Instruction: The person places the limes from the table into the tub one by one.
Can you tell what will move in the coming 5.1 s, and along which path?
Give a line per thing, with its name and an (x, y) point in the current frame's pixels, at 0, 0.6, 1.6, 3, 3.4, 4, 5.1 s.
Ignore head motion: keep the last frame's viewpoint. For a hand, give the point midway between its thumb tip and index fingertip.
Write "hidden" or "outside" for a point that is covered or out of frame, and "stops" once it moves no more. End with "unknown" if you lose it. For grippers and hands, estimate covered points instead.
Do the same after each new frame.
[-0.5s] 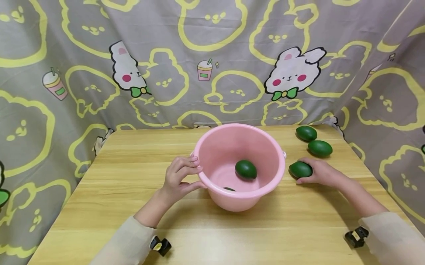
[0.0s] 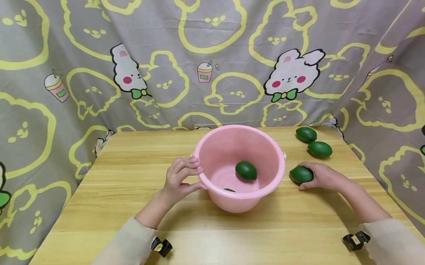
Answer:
green lime: (301, 175) (302, 175) (308, 171) (316, 158) (317, 155) (315, 147) (296, 144)
right hand: (300, 179) (300, 178) (305, 175) (312, 162) (312, 158) (311, 151) (292, 149)

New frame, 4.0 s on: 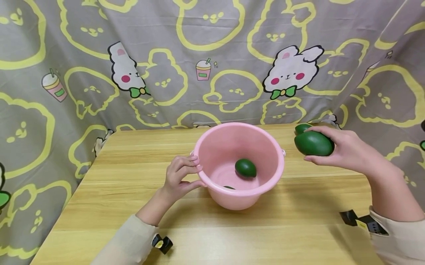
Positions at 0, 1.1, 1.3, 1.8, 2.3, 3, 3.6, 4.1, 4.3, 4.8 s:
green lime: (314, 144) (295, 141) (292, 142) (279, 143) (259, 146) (243, 157) (244, 182) stops
right hand: (310, 148) (290, 146) (287, 147) (276, 146) (255, 151) (240, 158) (247, 151) (251, 147) (254, 145) (260, 142)

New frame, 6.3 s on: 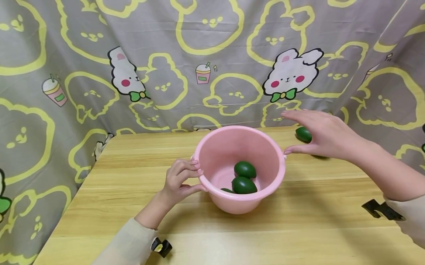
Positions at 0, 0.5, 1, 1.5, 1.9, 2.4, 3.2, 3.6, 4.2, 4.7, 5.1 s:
right hand: (286, 135) (294, 129) (300, 126) (303, 121) (305, 122) (309, 122) (312, 126) (313, 128) (314, 129) (317, 133) (318, 136)

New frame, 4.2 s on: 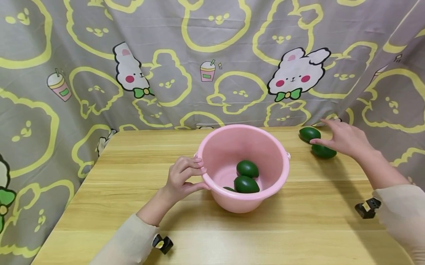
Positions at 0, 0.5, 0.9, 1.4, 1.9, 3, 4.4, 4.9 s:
green lime: (323, 151) (323, 151) (323, 151) (322, 149) (321, 148) (320, 151) (316, 160) (313, 163)
right hand: (319, 130) (322, 134) (323, 137) (324, 144) (323, 146) (322, 151) (316, 160) (312, 163)

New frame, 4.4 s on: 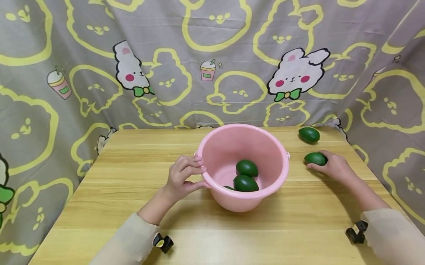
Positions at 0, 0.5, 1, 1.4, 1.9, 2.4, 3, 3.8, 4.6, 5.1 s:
green lime: (315, 160) (312, 163) (308, 166) (305, 170) (301, 173) (299, 176) (304, 177) (312, 169) (318, 162) (321, 153)
right hand: (315, 160) (311, 163) (307, 168) (303, 172) (299, 176) (297, 180) (301, 181) (308, 172) (314, 166) (317, 158)

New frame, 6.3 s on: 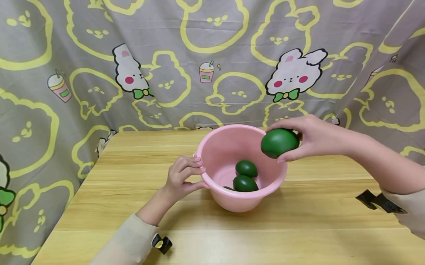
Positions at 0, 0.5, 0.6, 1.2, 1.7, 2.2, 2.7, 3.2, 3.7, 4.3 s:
green lime: (280, 144) (254, 145) (248, 145) (231, 163) (228, 165) stops
right hand: (275, 149) (249, 150) (244, 152) (229, 146) (233, 138) (242, 132) (254, 124) (264, 115) (273, 111) (280, 112)

